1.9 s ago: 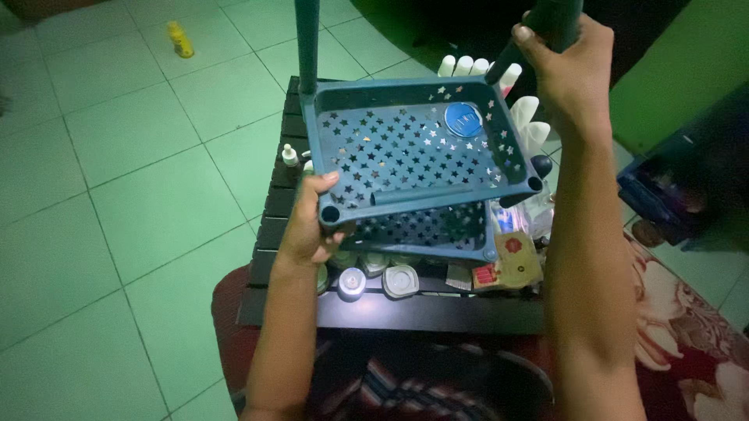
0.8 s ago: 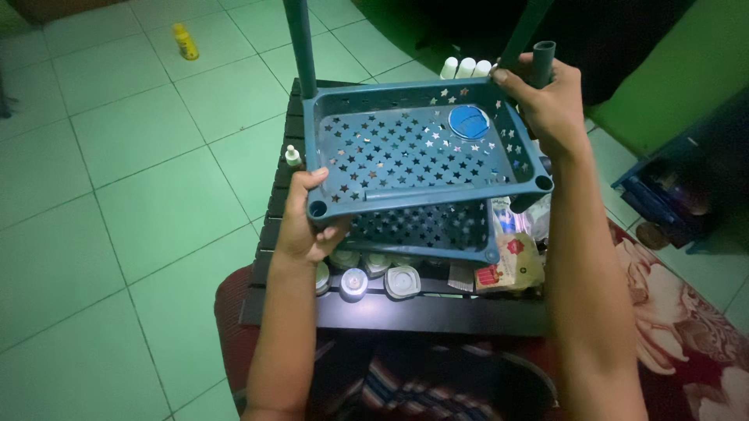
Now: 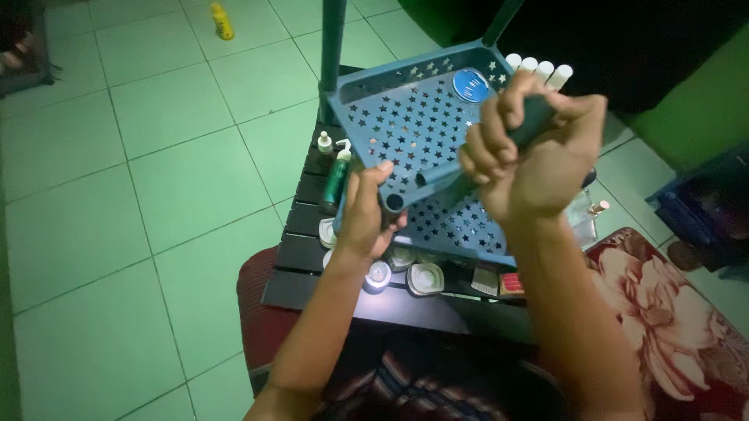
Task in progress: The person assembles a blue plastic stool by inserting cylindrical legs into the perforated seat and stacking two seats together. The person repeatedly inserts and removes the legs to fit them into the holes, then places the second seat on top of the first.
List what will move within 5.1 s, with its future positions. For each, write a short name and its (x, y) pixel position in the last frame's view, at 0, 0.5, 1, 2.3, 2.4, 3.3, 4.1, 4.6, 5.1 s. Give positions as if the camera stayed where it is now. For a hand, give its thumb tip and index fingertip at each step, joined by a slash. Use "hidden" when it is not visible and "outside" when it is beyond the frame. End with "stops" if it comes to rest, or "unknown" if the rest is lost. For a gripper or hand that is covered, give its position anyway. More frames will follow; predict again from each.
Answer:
blue perforated plastic tray with round sticker: (424, 123) (415, 118) (433, 106) (422, 108) (423, 109) (497, 124) (453, 111) (464, 114) (463, 116)
dark blue cylindrical plastic leg: (503, 143) (461, 151) (427, 172) (429, 182) (429, 183) (399, 165) (398, 173) (397, 176) (391, 180)
dark blue cylindrical plastic leg: (439, 173) hidden hidden hidden hidden hidden (489, 157) (490, 163) (487, 168)
dark blue cylindrical plastic leg: (503, 21) (507, 23) (499, 18) (493, 7) (493, 8) (550, 19) (519, 15) (531, 20) (533, 23)
right hand: (567, 86)/(520, 138) (513, 75)/(483, 149) (447, 110)/(433, 171) (476, 127)/(437, 183) (476, 127)/(435, 184) (492, 99)/(377, 102) (420, 101)/(404, 175) (418, 100)/(399, 180) (413, 110)/(392, 184)

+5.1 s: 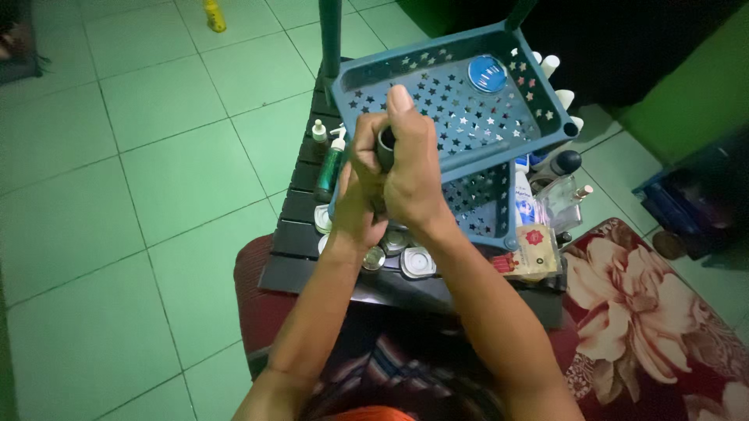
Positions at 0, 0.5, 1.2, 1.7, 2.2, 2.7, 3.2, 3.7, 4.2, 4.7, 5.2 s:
blue perforated plastic tray with round sticker: (454, 105) (460, 104) (457, 116) (454, 117) (455, 111) (430, 120) (448, 141) (446, 103) (368, 86) (359, 106) (381, 107)
dark blue cylindrical plastic leg: (384, 166) (384, 156) (398, 162) (398, 169) (392, 167) (365, 157) (332, 139) (332, 46) (199, 45) (206, 51) (260, 57)
dark blue cylindrical plastic leg: (477, 157) (483, 151) (488, 159) (486, 162) (483, 158) (448, 165) (442, 186) (415, 122) (366, 79) (312, 119) (341, 133)
dark blue cylindrical plastic leg: (521, 13) (523, 16) (521, 32) (517, 35) (519, 33) (522, 34) (582, 63) (598, 70) (557, 69) (510, 67) (548, 89)
left hand: (364, 149)/(387, 142) (374, 152)/(388, 148) (390, 155)/(395, 143) (381, 162)/(398, 150) (375, 163)/(395, 154) (351, 147)/(364, 151) (324, 141)/(359, 150) (331, 147)/(372, 108) (346, 125)/(318, 93) (341, 144)/(310, 113) (360, 154)/(343, 126)
right hand: (405, 97)/(385, 171) (411, 78)/(379, 156) (410, 86)/(389, 172) (410, 102)/(405, 177) (408, 97)/(386, 171) (542, 54)/(527, 58) (558, 134)/(547, 139) (557, 121)/(532, 122) (521, 109)/(491, 101) (481, 122)/(478, 122) (381, 167)/(374, 145)

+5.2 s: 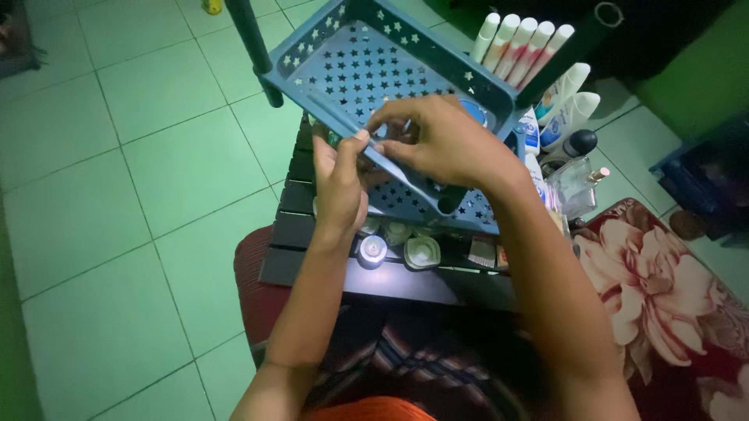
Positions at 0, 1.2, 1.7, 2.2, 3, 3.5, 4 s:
blue perforated plastic tray with round sticker: (380, 84) (406, 105) (410, 105) (408, 89) (391, 89) (389, 72) (391, 57)
dark blue cylindrical plastic leg: (248, 33) (324, 3) (310, 9) outside outside outside outside
dark blue cylindrical plastic leg: (339, 115) (350, 95) (354, 103) (372, 105) (506, 72) (516, 132) (504, 136)
dark blue cylindrical plastic leg: (564, 58) (568, 114) (578, 99) (570, 118) (569, 72) (547, 75) (561, 63)
left hand: (359, 136)/(342, 106) (332, 116)/(366, 110) (362, 134)/(372, 112) (380, 142)/(377, 112) (380, 139)/(367, 111) (397, 123)/(380, 94) (389, 124)/(386, 104)
right hand: (382, 150)/(374, 126) (592, 133)/(521, 143) (528, 134)/(532, 132) (391, 155)/(377, 120) (474, 120)/(478, 87) (489, 152)/(487, 130) (592, 109)/(486, 156)

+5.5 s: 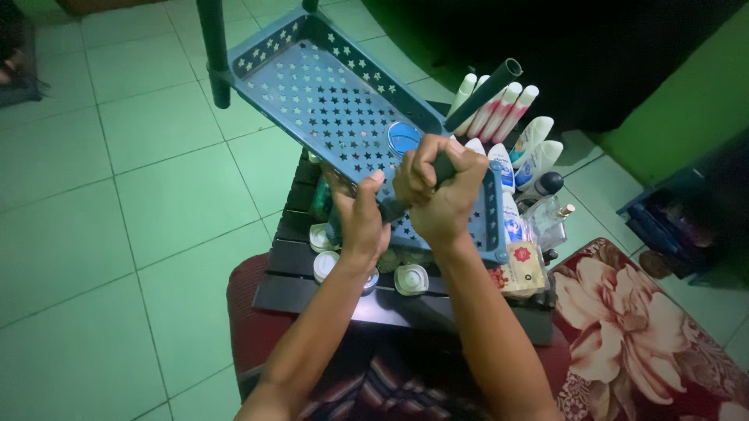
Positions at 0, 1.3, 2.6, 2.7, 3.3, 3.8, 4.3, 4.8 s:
blue perforated plastic tray with round sticker: (337, 108) (343, 115) (368, 108) (373, 107) (373, 108) (379, 110) (386, 117) (406, 139)
dark blue cylindrical plastic leg: (213, 33) (236, 37) (272, 41) (286, 42) (280, 43) (299, 43) (316, 44) (341, 49)
dark blue cylindrical plastic leg: (424, 181) (421, 174) (405, 190) (404, 186) (408, 193) (403, 206) (394, 182) (347, 141)
dark blue cylindrical plastic leg: (482, 97) (500, 108) (524, 123) (525, 128) (515, 141) (522, 146) (538, 142) (510, 137)
left hand: (375, 179)/(343, 143) (378, 173)/(361, 141) (377, 175)/(373, 146) (373, 179)/(370, 149) (371, 182)/(355, 146) (374, 185)/(358, 149) (375, 178)/(377, 159) (334, 162)/(354, 156)
right hand: (463, 140)/(433, 181) (440, 123)/(465, 167) (446, 163)/(412, 176) (427, 136)/(415, 186) (428, 151)/(433, 197) (425, 165)/(418, 211) (515, 144)/(443, 139) (539, 153)/(492, 133)

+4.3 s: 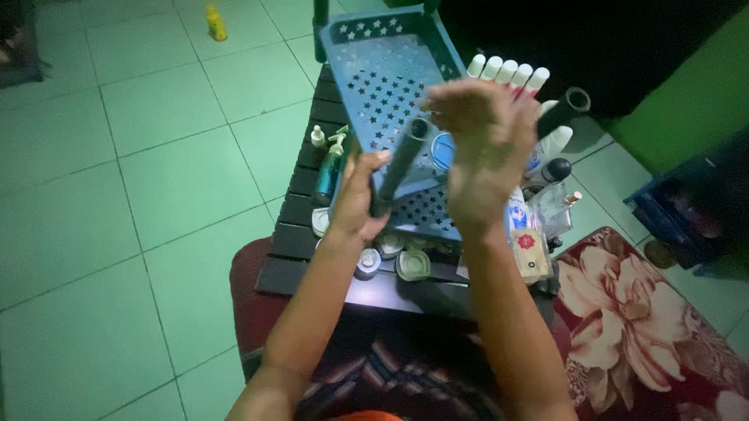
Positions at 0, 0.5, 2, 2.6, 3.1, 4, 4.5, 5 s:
blue perforated plastic tray with round sticker: (392, 94) (413, 116) (388, 99) (382, 99) (388, 103) (381, 110) (388, 102) (394, 101)
dark blue cylindrical plastic leg: (321, 14) (346, 19) (420, 11) hidden hidden (465, 19) hidden hidden
dark blue cylindrical plastic leg: (400, 161) (353, 118) (322, 41) (300, 53) (309, 53) (330, 47) (311, 62) (321, 61)
dark blue cylindrical plastic leg: (550, 119) (522, 113) (451, 140) (436, 152) (440, 166) (422, 145) (421, 158) (428, 161)
left hand: (381, 156)/(383, 138) (339, 140)/(360, 134) (400, 152)/(402, 143) (394, 172)/(386, 154) (392, 183)/(372, 148) (388, 164)/(393, 148) (391, 177)/(378, 157) (394, 174)/(384, 151)
right hand: (531, 116)/(453, 113) (553, 129)/(503, 109) (510, 41)/(472, 100) (465, 87)/(458, 149) (479, 105)/(458, 161) (479, 65)/(434, 94) (435, 82)/(443, 139) (448, 85)/(441, 144)

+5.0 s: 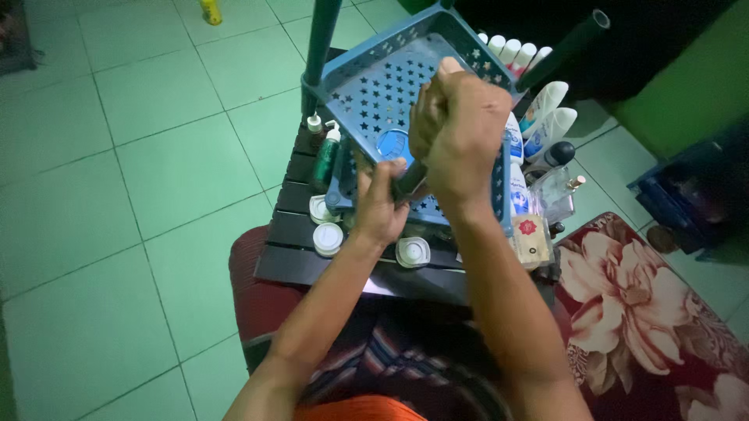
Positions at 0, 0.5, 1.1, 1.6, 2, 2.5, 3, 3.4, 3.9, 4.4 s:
blue perforated plastic tray with round sticker: (398, 84) (420, 79) (430, 111) (427, 86) (429, 86) (413, 75) (415, 102) (412, 102) (400, 101) (394, 103)
dark blue cylindrical plastic leg: hidden hidden (544, 31) (560, 26) (561, 24) (587, 38) (537, 55) (543, 63) (523, 82) (517, 84)
dark blue cylindrical plastic leg: (322, 41) (298, 17) (339, 18) outside outside (387, 3) (418, 11) (429, 9) (428, 2) (429, 12)
dark blue cylindrical plastic leg: (433, 146) (371, 114) (318, 83) (317, 38) (323, 35) (288, 10) (307, 17) (317, 13) (311, 1) (316, 3)
left hand: (398, 161)/(387, 137) (351, 124)/(379, 117) (308, 114)/(358, 107) (280, 120)/(341, 94) (335, 134)/(353, 107) (398, 129)/(390, 104) (339, 103)/(367, 106) (335, 103)/(363, 101) (325, 111)/(348, 114) (324, 105)/(347, 111)
right hand: (456, 64)/(447, 128) (663, 100)/(610, 94) (543, 143)/(538, 118) (543, 136)/(528, 129) (544, 132)/(528, 128) (469, 166)/(478, 148) (565, 134)/(572, 101) (548, 104)/(498, 101) (519, 125)/(479, 110) (529, 116)/(487, 111)

